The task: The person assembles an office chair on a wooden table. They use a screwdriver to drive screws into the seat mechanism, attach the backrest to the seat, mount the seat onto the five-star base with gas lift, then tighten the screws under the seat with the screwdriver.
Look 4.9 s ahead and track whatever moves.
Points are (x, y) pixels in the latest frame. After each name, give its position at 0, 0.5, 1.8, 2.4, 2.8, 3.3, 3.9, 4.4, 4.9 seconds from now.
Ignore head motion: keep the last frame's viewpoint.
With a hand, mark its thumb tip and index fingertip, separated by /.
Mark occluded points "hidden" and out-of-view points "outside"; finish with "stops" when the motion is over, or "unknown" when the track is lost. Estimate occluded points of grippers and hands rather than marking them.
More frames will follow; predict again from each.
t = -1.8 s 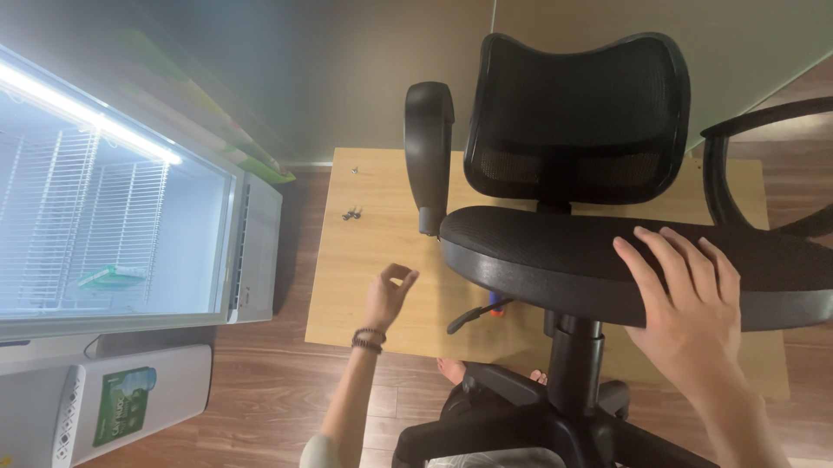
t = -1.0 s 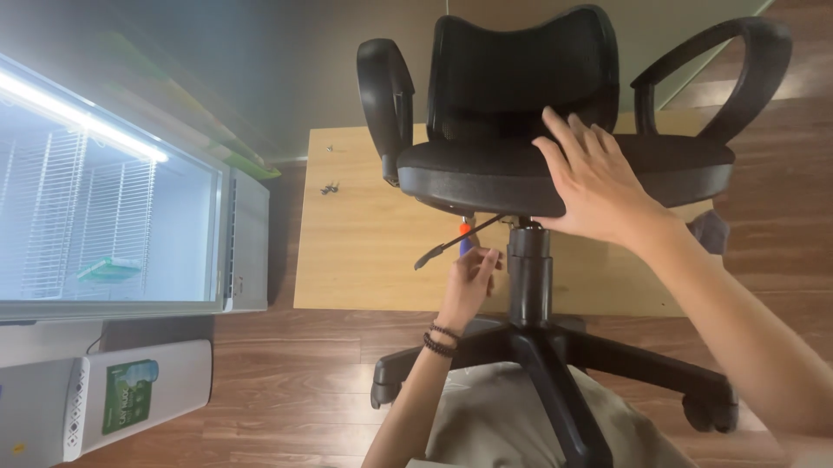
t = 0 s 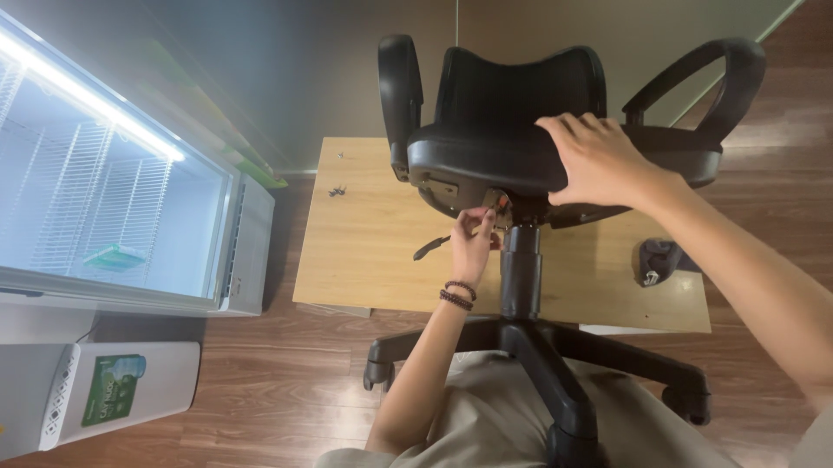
left hand: (493, 213)/(491, 216) (498, 216)/(493, 215) (498, 199)/(492, 200) (498, 200)/(493, 203) (494, 200)/(495, 202) (499, 198)/(497, 199) (500, 200)/(487, 204) (495, 201)/(488, 205) (500, 199)/(496, 201)

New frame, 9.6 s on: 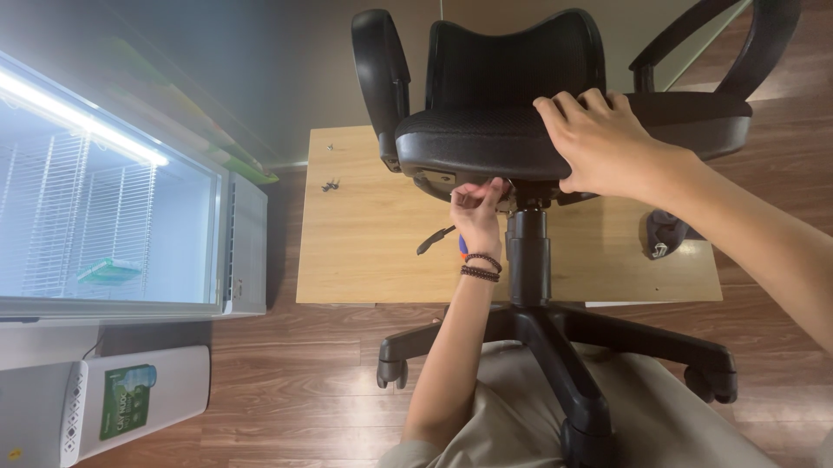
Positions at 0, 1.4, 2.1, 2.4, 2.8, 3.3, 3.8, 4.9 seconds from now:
black office chair: (534, 161) (538, 164) (543, 159) (543, 161) (542, 156) (541, 158) (542, 159) (558, 157)
orange and blue screwdriver: (463, 243) (463, 243) (463, 243) (463, 243) (463, 243) (468, 226) (481, 247) (576, 266)
left hand: (496, 182)/(481, 186) (506, 190)/(523, 71) (509, 186)/(528, 97) (524, 179)/(532, 101) (517, 180)/(523, 109) (517, 180)/(524, 108) (516, 183)/(526, 109) (520, 178)/(530, 110)
right hand: (570, 188)/(544, 103) (570, 190)/(546, 105) (570, 186)/(548, 103) (570, 184)/(557, 105) (477, 282)/(478, 276) (465, 261)/(464, 237) (464, 252)/(469, 259) (512, 253)/(500, 263)

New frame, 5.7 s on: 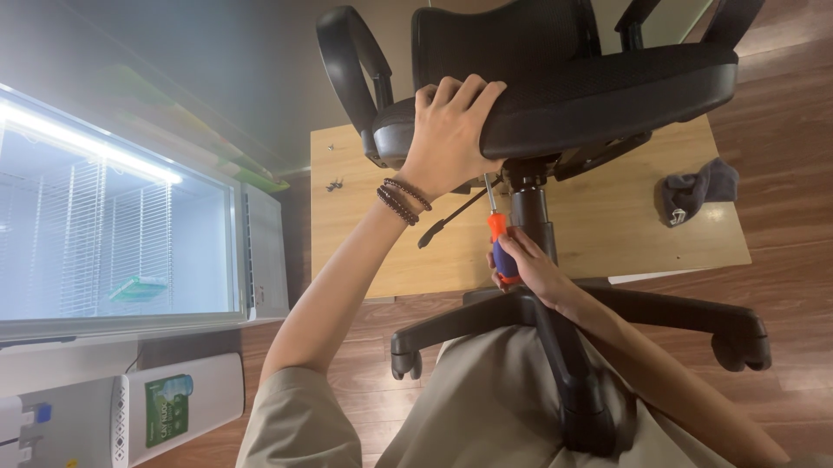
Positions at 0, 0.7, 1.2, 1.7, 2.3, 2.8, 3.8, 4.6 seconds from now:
right hand: (503, 235)/(493, 242) (502, 237)/(494, 243) (494, 233)/(496, 235) (499, 226)/(478, 232) (507, 217)/(492, 231) (498, 218)/(474, 233) (505, 214)/(483, 231) (492, 216)/(488, 229)

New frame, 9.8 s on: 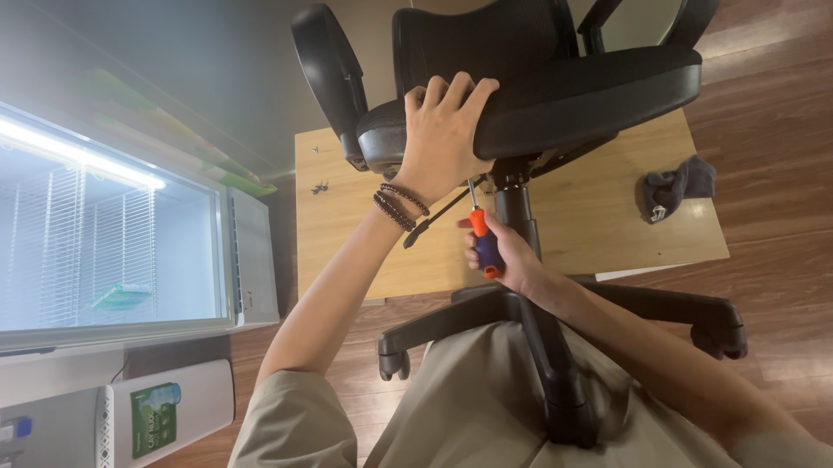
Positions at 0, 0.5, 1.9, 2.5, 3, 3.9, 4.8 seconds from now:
left hand: (488, 155)/(494, 84) (485, 156)/(492, 85) (484, 161)/(492, 85) (480, 164)/(490, 86) (476, 164)/(489, 88) (481, 168)/(496, 90) (510, 170)/(493, 85)
right hand: (489, 210)/(464, 225) (490, 210)/(466, 228) (484, 213)/(472, 228) (481, 211)/(463, 227) (482, 212)/(466, 226) (479, 213)/(464, 227) (471, 217)/(467, 227)

